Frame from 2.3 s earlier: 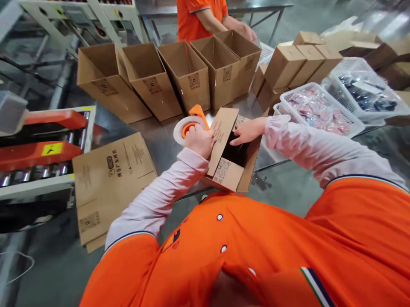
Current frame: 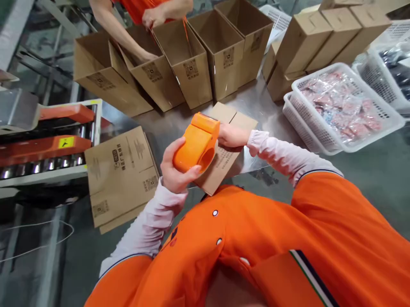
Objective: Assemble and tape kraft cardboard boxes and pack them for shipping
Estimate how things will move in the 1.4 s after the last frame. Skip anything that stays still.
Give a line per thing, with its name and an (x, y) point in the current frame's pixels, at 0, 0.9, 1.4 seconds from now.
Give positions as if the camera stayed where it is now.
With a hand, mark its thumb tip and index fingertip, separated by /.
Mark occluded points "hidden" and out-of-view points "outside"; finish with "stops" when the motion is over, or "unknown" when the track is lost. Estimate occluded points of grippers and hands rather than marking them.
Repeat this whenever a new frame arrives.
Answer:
orange tape dispenser: (197, 145) (209, 136) (219, 129)
left hand: (204, 169)/(188, 140) (209, 158)/(204, 129) (222, 137)/(218, 117)
right hand: (213, 138)/(209, 142) (227, 104)/(238, 109) (245, 93)/(252, 98)

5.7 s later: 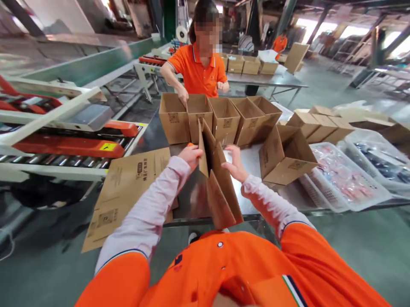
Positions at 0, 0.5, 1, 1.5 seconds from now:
orange tape dispenser: (192, 148) (188, 148) (184, 149) (189, 157)
kraft cardboard box: (217, 175) (219, 175) (219, 180) (221, 186)
right hand: (216, 160)/(220, 156) (215, 201)/(214, 198) (210, 169)/(216, 166) (223, 179)/(232, 178)

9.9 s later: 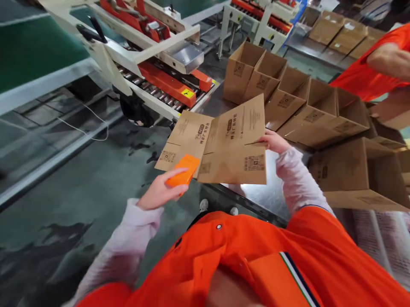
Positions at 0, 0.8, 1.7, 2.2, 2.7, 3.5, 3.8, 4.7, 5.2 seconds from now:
orange tape dispenser: (183, 171) (286, 136) (275, 127) (263, 134) (282, 151) (270, 151) (307, 161) (311, 172) (314, 166)
kraft cardboard box: (236, 145) (305, 172) (330, 176) (315, 182) (341, 191) (339, 182) (341, 183) (378, 182) (409, 181)
left hand: (189, 183)/(188, 170) (303, 146)/(288, 136) (270, 142)/(267, 144) (276, 151)/(277, 146) (294, 175)/(283, 171) (274, 169)/(272, 149) (303, 188)/(297, 154) (312, 189)/(307, 164) (319, 176)/(311, 158)
right hand: (253, 140)/(251, 135) (289, 156)/(299, 153) (271, 191)/(276, 182) (299, 156)/(302, 154) (292, 186)/(297, 188) (277, 176)/(272, 161) (285, 175)/(271, 166) unknown

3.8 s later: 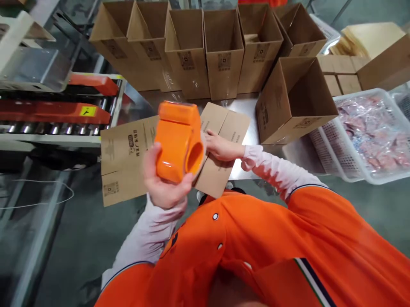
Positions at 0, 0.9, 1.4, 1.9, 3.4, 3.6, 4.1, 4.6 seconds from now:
orange tape dispenser: (179, 143) (206, 145) (214, 133) (215, 133) (186, 190) (185, 229) (183, 199) (181, 169)
kraft cardboard box: (218, 149) (222, 139) (225, 131) (225, 122) (189, 155) (190, 160) (189, 177) (215, 142)
left hand: (191, 174)/(158, 143) (211, 164)/(202, 137) (218, 144)/(212, 125) (223, 134)/(218, 123) (190, 210)/(183, 181) (187, 249)/(182, 223) unknown

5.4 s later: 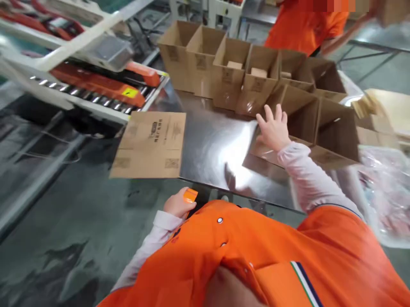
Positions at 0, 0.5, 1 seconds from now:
orange tape dispenser: (190, 196) (121, 206) (101, 135)
kraft cardboard box: (290, 122) (139, 109) (139, 109)
kraft cardboard box: (151, 145) (158, 136) (170, 123)
left hand: (193, 202)/(189, 189) (120, 210)/(115, 200) (108, 140)/(117, 135)

